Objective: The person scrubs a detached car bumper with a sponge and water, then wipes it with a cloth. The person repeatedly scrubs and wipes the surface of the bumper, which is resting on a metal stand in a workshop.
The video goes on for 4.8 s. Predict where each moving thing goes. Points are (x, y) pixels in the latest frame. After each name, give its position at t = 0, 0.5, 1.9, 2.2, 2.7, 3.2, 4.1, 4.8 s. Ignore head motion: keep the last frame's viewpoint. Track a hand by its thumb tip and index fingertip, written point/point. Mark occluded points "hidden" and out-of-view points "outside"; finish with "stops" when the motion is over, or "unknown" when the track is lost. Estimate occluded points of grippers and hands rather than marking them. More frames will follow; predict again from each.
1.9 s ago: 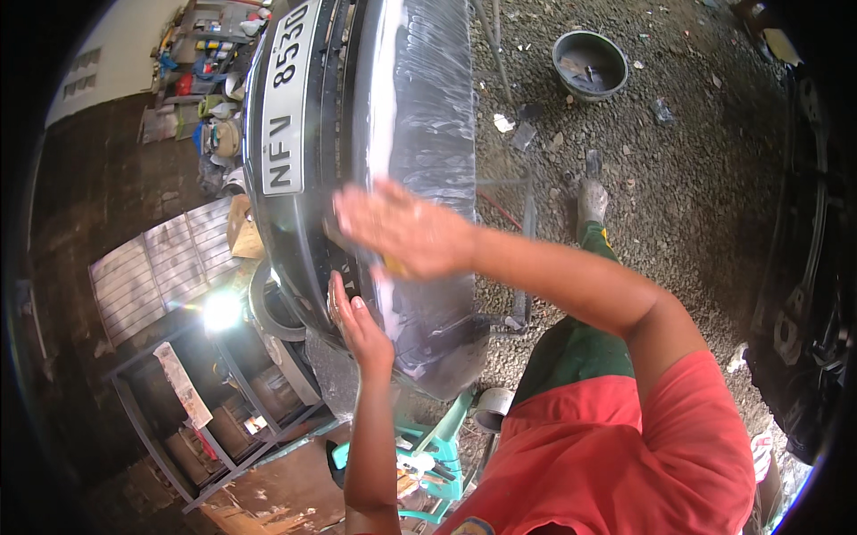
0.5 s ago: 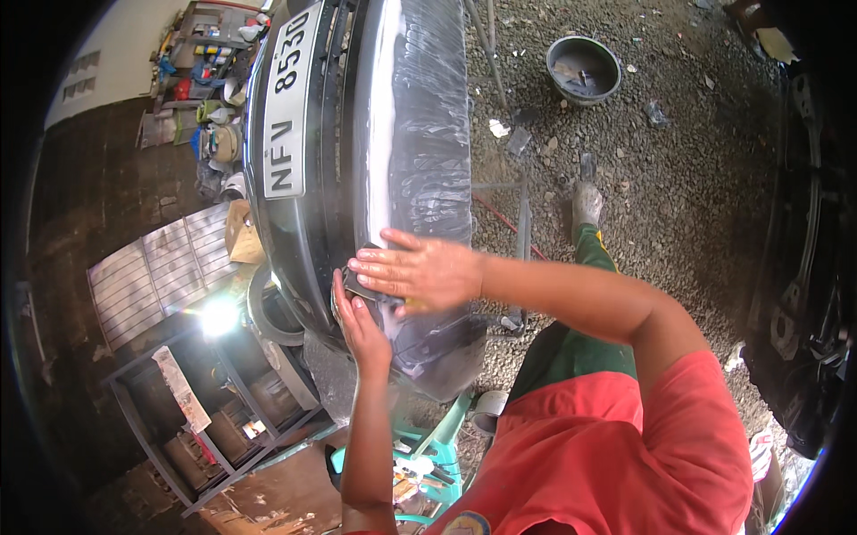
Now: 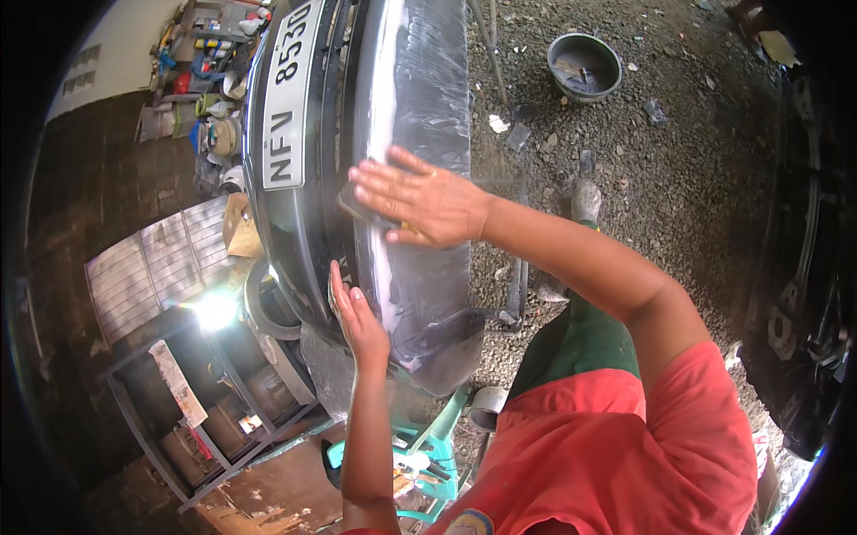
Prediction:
dark sanding sponge with yellow core: (367, 210) (376, 275) (646, 201) (650, 199) (690, 160) (718, 130) (696, 53) (591, 66)
left hand: (352, 292)/(335, 266) (354, 294)/(335, 267) (391, 47)/(338, 33) (388, 146)/(336, 107) (408, 234)/(358, 199) (434, 51)/(378, 32) outside (573, 66)/(572, 74)
right hand: (390, 264)/(354, 217) (404, 288)/(360, 252) (646, 209)/(649, 185) (656, 216)/(662, 193) (701, 305)/(707, 302) (722, 135)/(721, 128) (694, 53)/(696, 54) (601, 63)/(600, 69)

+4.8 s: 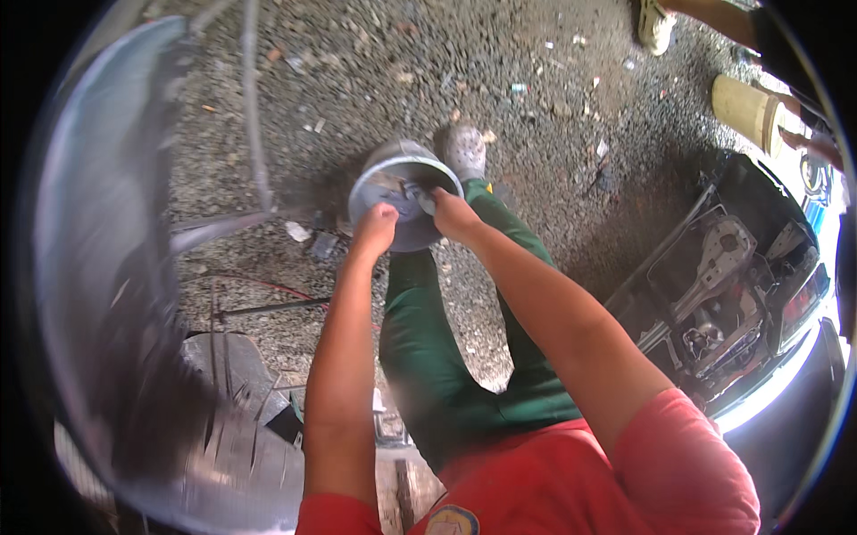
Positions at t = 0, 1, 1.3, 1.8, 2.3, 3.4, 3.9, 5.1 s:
dark sanding sponge with yellow core: (423, 199) (417, 205) (407, 189) (337, 177) hidden hidden hidden hidden
left hand: (394, 208)/(392, 212) (411, 227)/(400, 208) (382, 215)/(397, 215) (229, 432)/(210, 396) (173, 449)/(108, 437) (178, 474)/(112, 447) stops
right hand: (439, 203)/(437, 199) (410, 200)/(412, 207) (433, 200)/(405, 191) (331, 204)/(337, 143) (65, 366)/(57, 251) unknown

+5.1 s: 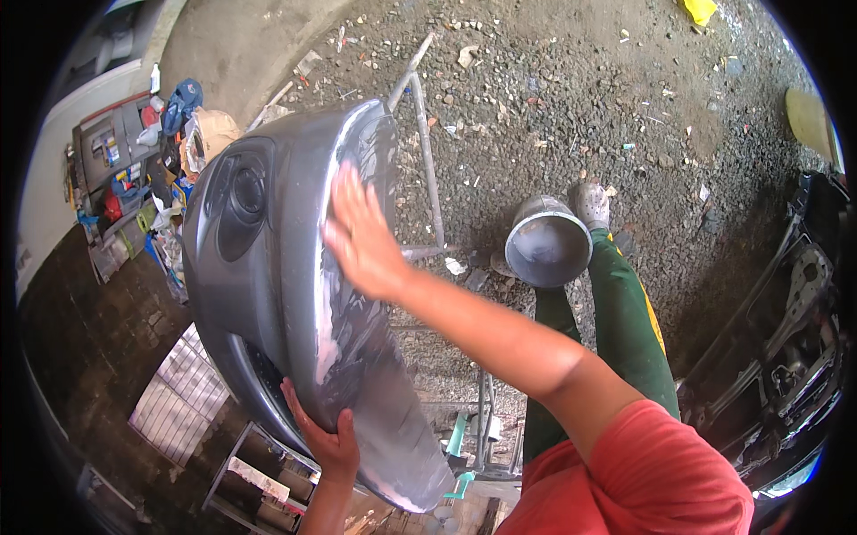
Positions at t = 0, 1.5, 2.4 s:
dark sanding sponge with yellow core: hidden (317, 249) (362, 276)
right hand: (324, 238)/(339, 184) (298, 257)/(314, 186) (366, 287)/(341, 226)

